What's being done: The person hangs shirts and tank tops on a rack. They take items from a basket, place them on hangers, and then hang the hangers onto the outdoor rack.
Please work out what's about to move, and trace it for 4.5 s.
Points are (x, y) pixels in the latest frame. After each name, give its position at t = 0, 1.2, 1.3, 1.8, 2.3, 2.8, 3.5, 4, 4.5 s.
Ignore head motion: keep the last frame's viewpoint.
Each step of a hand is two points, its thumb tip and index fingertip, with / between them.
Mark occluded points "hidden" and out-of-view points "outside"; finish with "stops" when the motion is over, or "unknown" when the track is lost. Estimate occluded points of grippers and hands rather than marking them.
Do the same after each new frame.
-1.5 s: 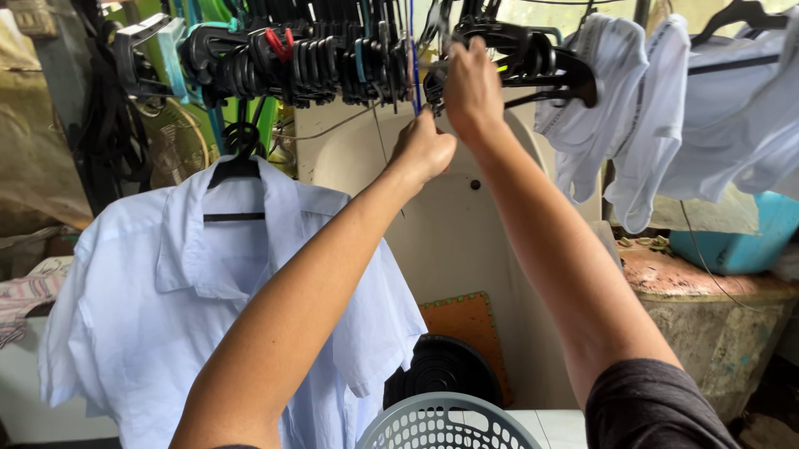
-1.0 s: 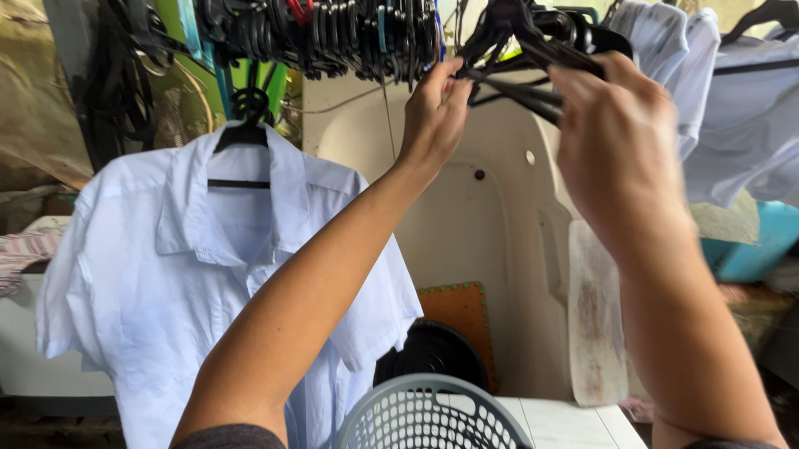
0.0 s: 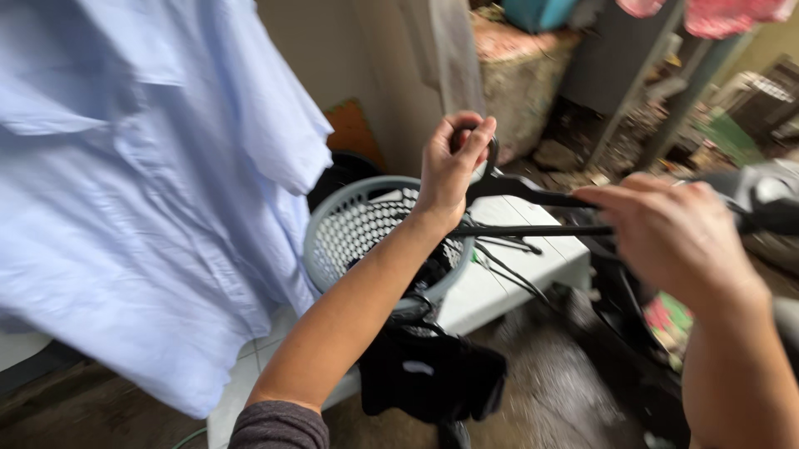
left hand: (490, 126)/(482, 123) (428, 82)/(438, 47) outside outside outside outside outside outside outside
right hand: (606, 207)/(579, 185) (441, 137)/(437, 109) (418, 43)/(404, 8) outside outside outside outside outside outside

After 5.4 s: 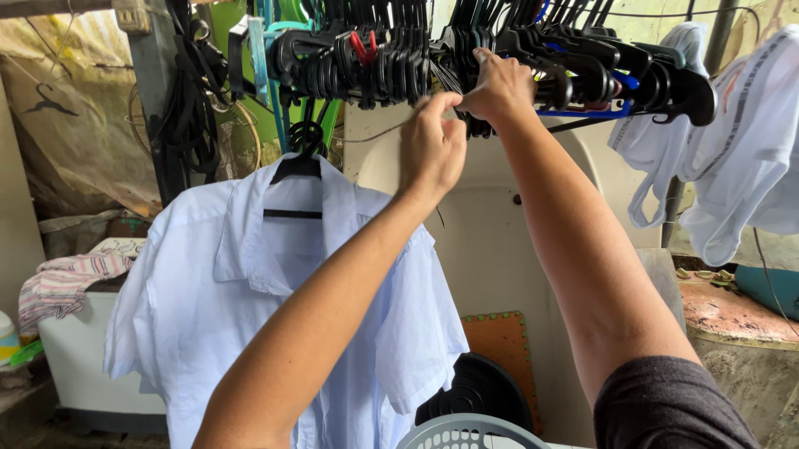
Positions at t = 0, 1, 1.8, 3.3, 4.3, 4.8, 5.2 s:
bunch of black hangers: (468, 75) (517, 163) outside (649, 400) (649, 419) stops
cluster of assorted hangers: (587, 72) (659, 49) stops
left hand: (451, 122)/(461, 106) (497, 175)/(497, 185) outside/(706, 438) outside/(609, 411) outside outside outside
right hand: (464, 106)/(481, 45) (545, 233)/(552, 151) outside (632, 408)/(620, 402) outside outside outside

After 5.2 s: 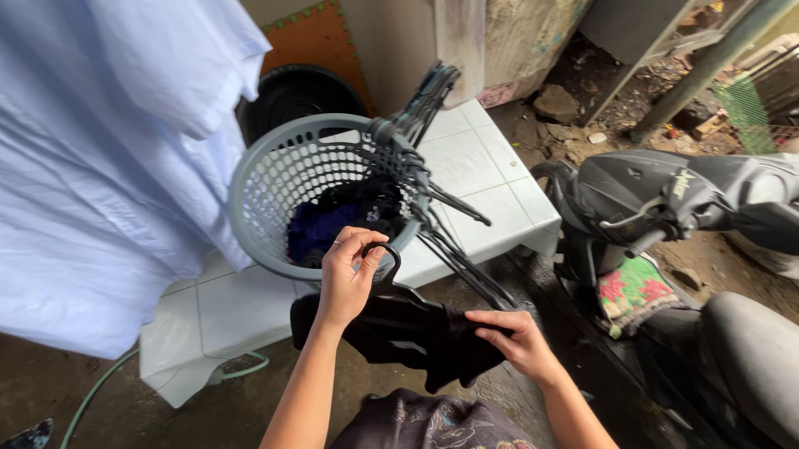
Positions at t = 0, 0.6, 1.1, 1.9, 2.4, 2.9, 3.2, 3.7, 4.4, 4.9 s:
black T-shirt on hanger: (406, 334) (628, 305) (690, 215) outside outside outside outside outside outside hidden
left hand: (382, 247)/(383, 239) (556, 264)/(561, 248) (627, 294)/(621, 258) (685, 15)/outside outside outside outside outside unknown
right hand: (479, 333)/(470, 312) outside outside outside outside outside outside outside outside outside

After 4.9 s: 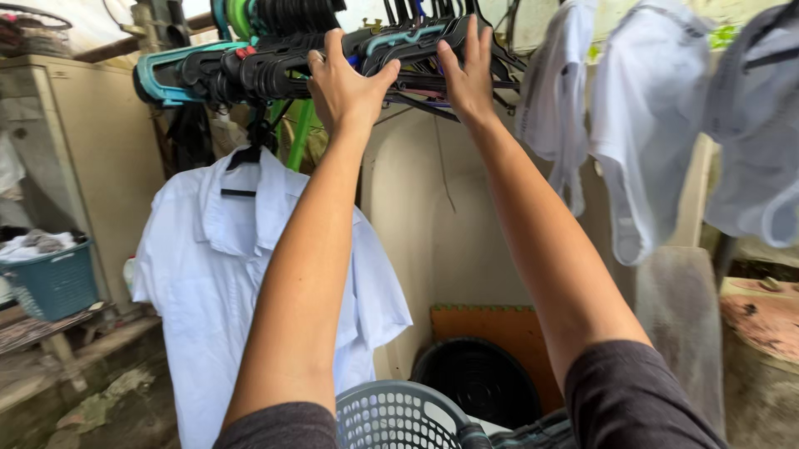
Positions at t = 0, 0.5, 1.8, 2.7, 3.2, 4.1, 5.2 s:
black plastic hanger: hidden hidden hidden hidden (419, 23) (420, 2) (225, 80)
cluster of assorted hangers: (418, 56) (395, 35) (396, 45) (416, 62) (421, 56) (430, 52) (387, 65)
left hand: (394, 65)/(340, 32) (371, 75)/(325, 34) (427, 46)/(431, 31) (423, 65)/(436, 33) (424, 59)/(399, 24) outside (192, 94)/(163, 46)
right hand: (441, 50)/(476, 19) (388, 36)/(431, 10) outside outside (432, 30)/outside (428, 35)/outside (398, 53)/(397, 35)

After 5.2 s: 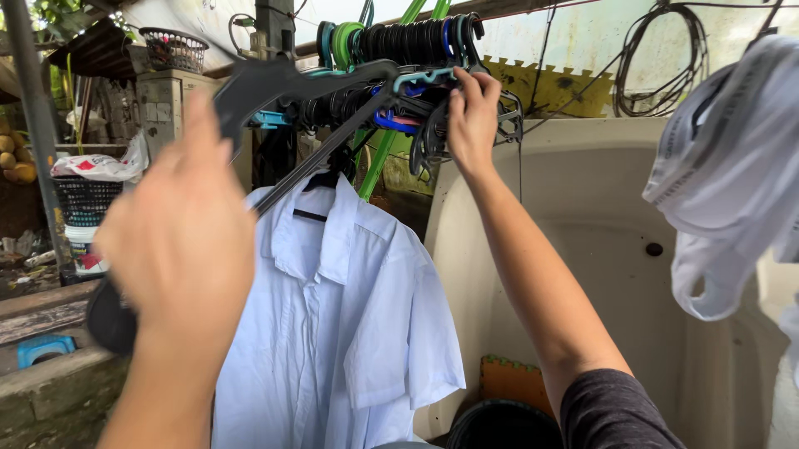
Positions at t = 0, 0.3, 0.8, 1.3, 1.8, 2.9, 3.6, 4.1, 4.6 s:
black plastic hanger: (256, 131) (197, 161) (526, 118) (660, 165) (565, 197) (611, 267) (588, 260) (601, 356) (685, 316)
white briefs on black hanger: (724, 175) (724, 175) (724, 175) (724, 175) (760, 181) (535, 164) stops
white briefs on beige hanger: outside outside outside outside outside outside (754, 206) (558, 190) (534, 185)
cluster of assorted hangers: (443, 106) (442, 95) (470, 112) stops
left hand: (217, 144)/(191, 90) (157, 208)/(98, 160) (493, 131)/(509, 92) (784, 126)/(698, 126) (575, 201)/(565, 200) (618, 283)/(660, 236) (593, 271)/(595, 241) (584, 356)/(601, 341) (692, 303)/(687, 305)
right hand: (456, 90)/(457, 70) (448, 90)/(457, 52) (702, 60)/(712, 7) outside outside outside outside (628, 129)/(653, 137) outside

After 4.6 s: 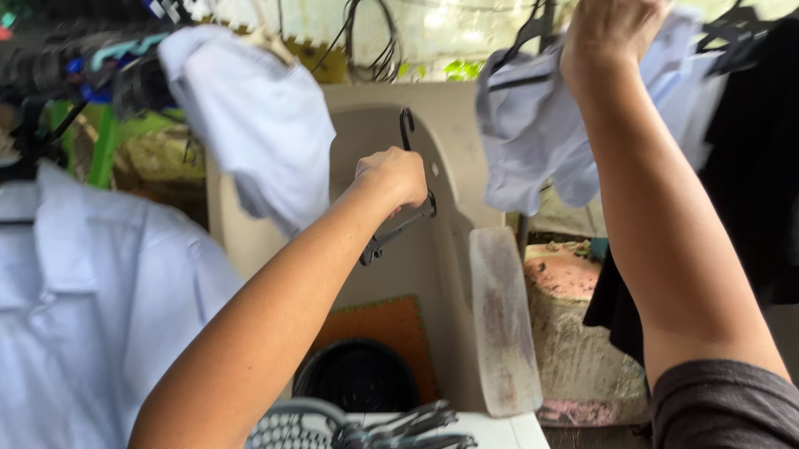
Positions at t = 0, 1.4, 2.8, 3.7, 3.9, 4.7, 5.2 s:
black plastic hanger: (402, 206) (399, 238) (400, 265) (570, 264) (583, 202) (538, 282) (535, 310)
white crop tank top on hanger: (537, 131) (356, 129) stops
white orange-trimmed briefs on hanger: (668, 75) (609, 57) (499, 121) (454, 109) stops
white cloths on black hangers: (693, 118) (693, 118) (693, 118) (693, 118) (696, 136) (545, 135) (519, 157)
left hand: (402, 195)/(402, 199) (400, 220)/(389, 236) (394, 285)/(371, 226) (577, 275)/(587, 224) (590, 221)/(592, 200) (550, 276)/(541, 266) (539, 308)/(536, 308)
right hand: (592, 31)/(595, 13) outside (456, 60)/(446, 42) (590, 32)/(605, 13) (761, 1)/outside (594, 28)/(602, 22) (508, 49)/(522, 28)

